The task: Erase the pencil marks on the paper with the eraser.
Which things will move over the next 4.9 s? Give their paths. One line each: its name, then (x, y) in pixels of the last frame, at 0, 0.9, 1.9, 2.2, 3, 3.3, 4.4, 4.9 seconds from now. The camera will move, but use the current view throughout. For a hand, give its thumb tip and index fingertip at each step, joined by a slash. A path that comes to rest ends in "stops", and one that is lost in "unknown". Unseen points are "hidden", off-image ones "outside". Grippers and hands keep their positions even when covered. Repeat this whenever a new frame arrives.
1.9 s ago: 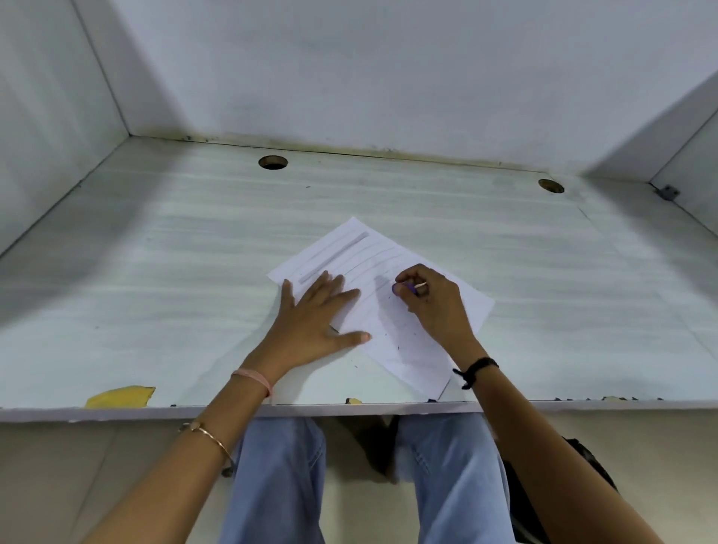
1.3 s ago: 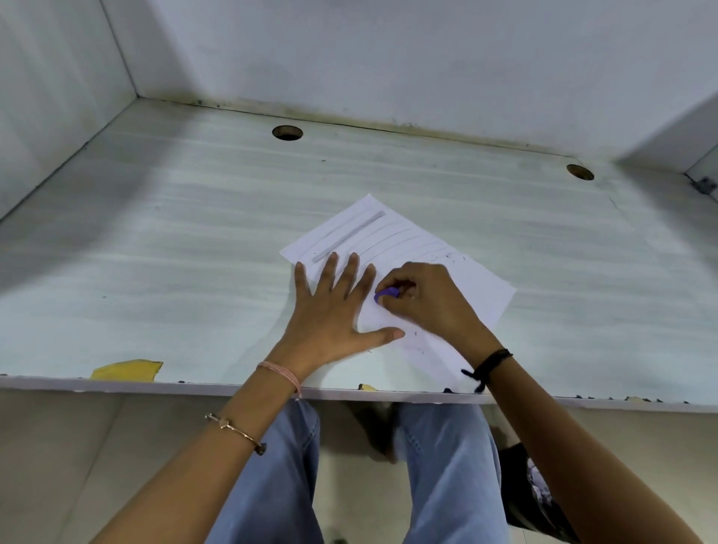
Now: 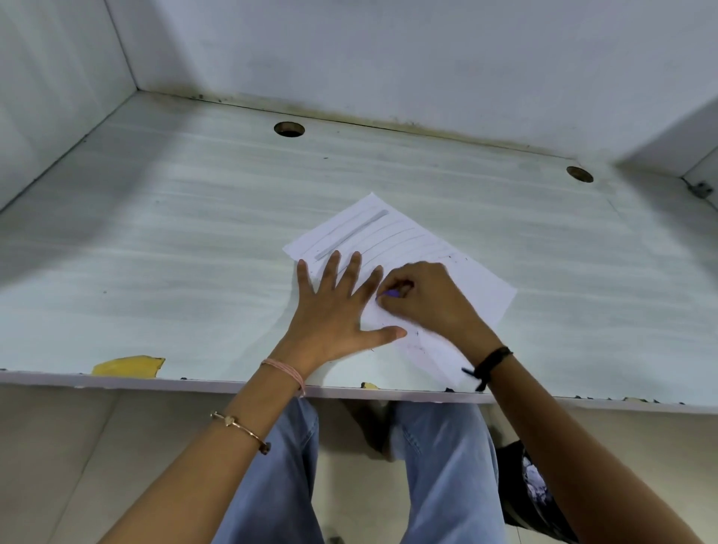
purple eraser: (392, 294) (397, 287) (422, 286) (434, 284) stops
white paper sheet with pencil marks: (402, 282) (401, 282) (403, 291) (407, 291) (403, 295) stops
left hand: (400, 329)/(379, 262) (400, 328)/(379, 261) (413, 320)/(380, 278) (424, 317)/(404, 259) stops
right hand: (386, 300)/(381, 299) (389, 294)/(386, 292) (424, 292)/(419, 286) (434, 285)/(430, 281) (429, 293)/(420, 287) (426, 289)/(419, 285) stops

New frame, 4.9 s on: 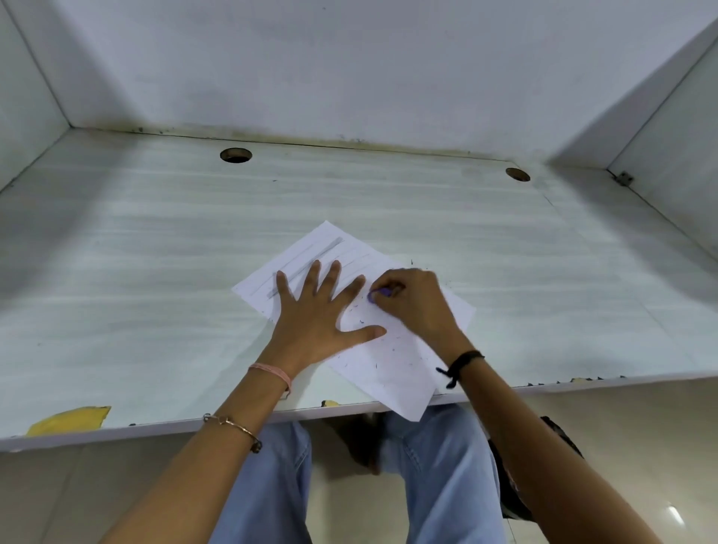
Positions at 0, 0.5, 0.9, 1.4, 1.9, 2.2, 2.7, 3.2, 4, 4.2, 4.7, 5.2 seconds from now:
purple eraser: (381, 293) (411, 276) (395, 286) (417, 271) (398, 282) (392, 283) (419, 278) (437, 266) (366, 293) (373, 287) (339, 319) (343, 305)
left hand: (379, 327)/(361, 270) (405, 311)/(364, 267) (402, 314)/(387, 260) (403, 311)/(388, 260) (402, 313)/(386, 261) (401, 314)/(387, 261) (402, 313)/(385, 260) (403, 312)/(386, 260) (347, 265)/(364, 261) (332, 304)/(333, 282) (355, 348)/(323, 281) (356, 347)/(323, 279)
right hand: (377, 297)/(373, 297) (418, 277)/(412, 275) (396, 290)/(390, 286) (416, 276)/(406, 276) (399, 288)/(389, 288) (395, 291)/(385, 290) (413, 283)/(409, 284) (436, 271)/(428, 273) (364, 297)/(361, 297) (372, 288)/(370, 290) (338, 326)/(330, 323) (342, 312)/(334, 310)

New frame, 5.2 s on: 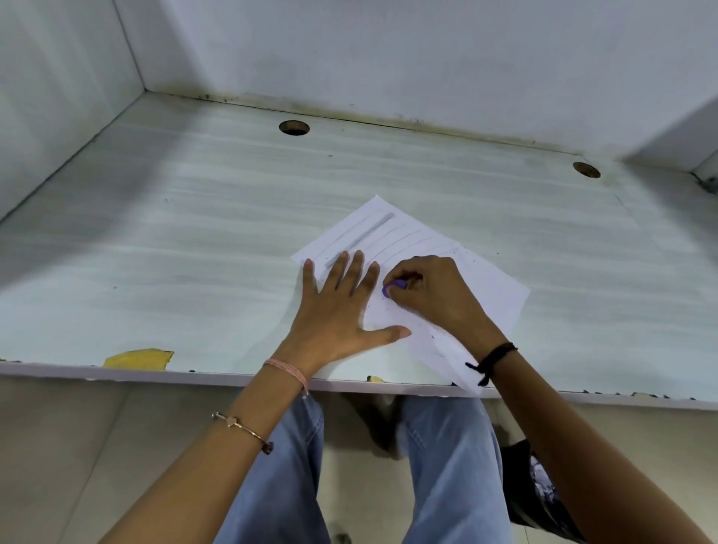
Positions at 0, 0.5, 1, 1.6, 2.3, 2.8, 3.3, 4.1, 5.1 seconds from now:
purple eraser: (395, 285) (394, 292) (387, 297) (421, 277) (424, 267) (401, 286) (413, 276) (438, 266) (426, 271)
left hand: (405, 328)/(376, 257) (405, 329)/(375, 258) (406, 330)/(376, 257) (423, 318)/(388, 259) (420, 315)/(394, 250) (417, 314)/(381, 246) (420, 317)/(382, 245) (418, 308)/(397, 250) (438, 302)/(419, 244)
right hand: (394, 292)/(385, 289) (390, 300)/(384, 298) (383, 305)/(377, 304) (420, 284)/(414, 281) (419, 272)/(413, 272) (396, 293)/(393, 292) (405, 283)/(401, 280) (440, 267)/(438, 269) (426, 278)/(423, 274)

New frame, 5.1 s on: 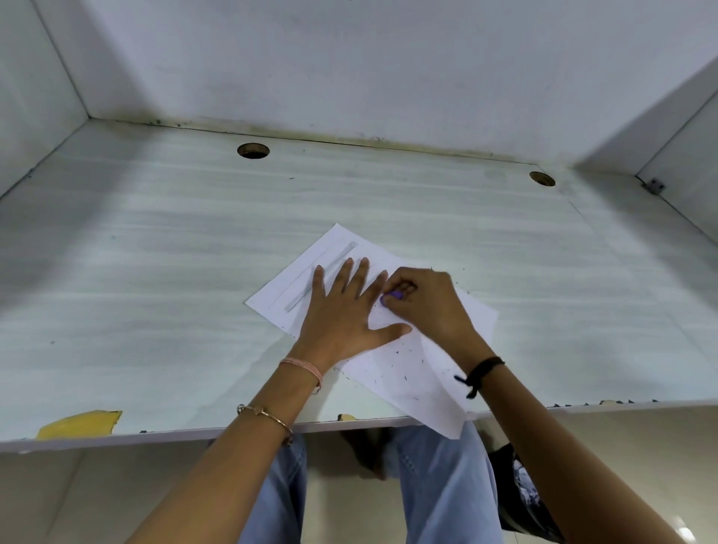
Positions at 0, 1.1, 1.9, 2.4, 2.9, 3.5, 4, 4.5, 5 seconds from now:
purple eraser: (393, 295) (418, 277) (398, 305) (408, 288) (438, 272) (440, 270) (431, 277) (439, 264) (430, 279)
left hand: (406, 327)/(385, 266) (406, 327)/(384, 267) (409, 330)/(385, 267) (404, 327)/(385, 267) (410, 311)/(382, 278) (422, 315)/(406, 263) (423, 314)/(405, 263) (424, 314)/(403, 262) (423, 314)/(396, 259)
right hand: (393, 302)/(390, 298) (411, 280)/(414, 280) (396, 311)/(397, 310) (403, 295)/(402, 295) (448, 274)/(439, 273) (437, 274)/(429, 272) (427, 283)/(421, 280) (434, 269)/(428, 269) (421, 284)/(421, 283)

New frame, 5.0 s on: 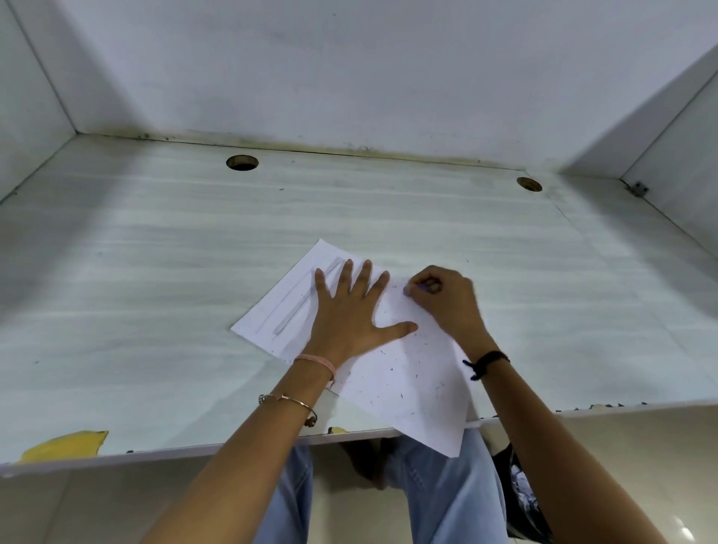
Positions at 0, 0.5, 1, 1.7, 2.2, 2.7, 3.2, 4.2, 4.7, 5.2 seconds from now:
purple eraser: (420, 287) (383, 297) (346, 319) (335, 327) (344, 314) (348, 312) (348, 316) (354, 321) (362, 309) (370, 299)
white paper sheet with pencil marks: (365, 332) (368, 325) (373, 315) (370, 314) (371, 313) (372, 314) (372, 315) (376, 325) stops
left hand: (413, 322)/(386, 268) (335, 284)/(347, 265) (355, 354)/(319, 287) (353, 355)/(317, 285) (357, 354)/(317, 287) (355, 353)/(317, 287) (354, 353)/(318, 287) (375, 349)/(348, 281) stops
right hand: (411, 292)/(411, 292) (384, 299)/(379, 300) (343, 325)/(338, 319) (333, 334)/(326, 333) (339, 323)/(334, 320) (341, 323)/(336, 321) (339, 326)/(338, 323) (357, 329)/(351, 323) (362, 315)/(353, 313) (370, 307)/(360, 304)

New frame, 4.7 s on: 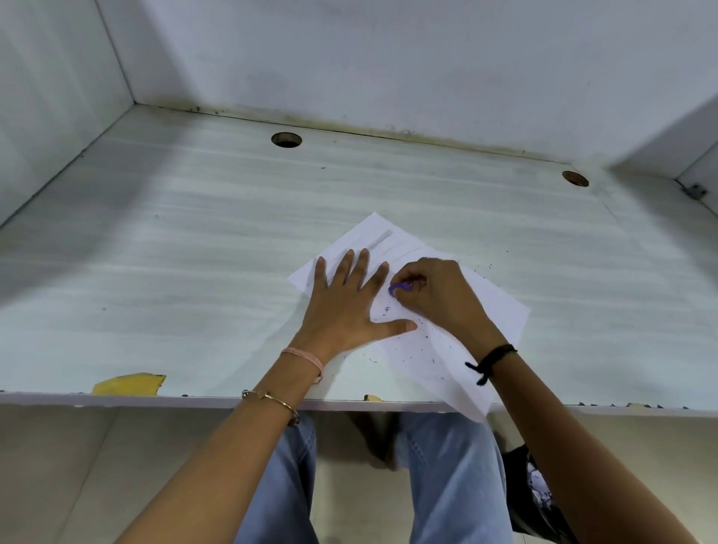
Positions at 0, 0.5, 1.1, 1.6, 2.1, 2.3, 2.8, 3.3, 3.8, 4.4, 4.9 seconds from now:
purple eraser: (401, 287) (409, 278) (392, 291) (424, 281) (428, 279) (409, 293) (408, 290) (429, 272) (425, 276) (428, 273) (420, 286)
left hand: (412, 324)/(386, 258) (409, 323)/(385, 258) (412, 325)/(378, 256) (412, 315)/(392, 270) (430, 313)/(407, 255) (427, 313)/(407, 255) (429, 315)/(408, 254) (429, 314)/(400, 252) (429, 315)/(393, 250) stops
right hand: (400, 293)/(391, 291) (408, 286)/(399, 283) (390, 297)/(384, 294) (424, 286)/(421, 284) (424, 284)/(421, 281) (411, 297)/(406, 295) (407, 294)/(405, 292) (419, 275)/(418, 275) (418, 279)/(417, 279) (421, 276)/(420, 275) (420, 290)/(418, 290)

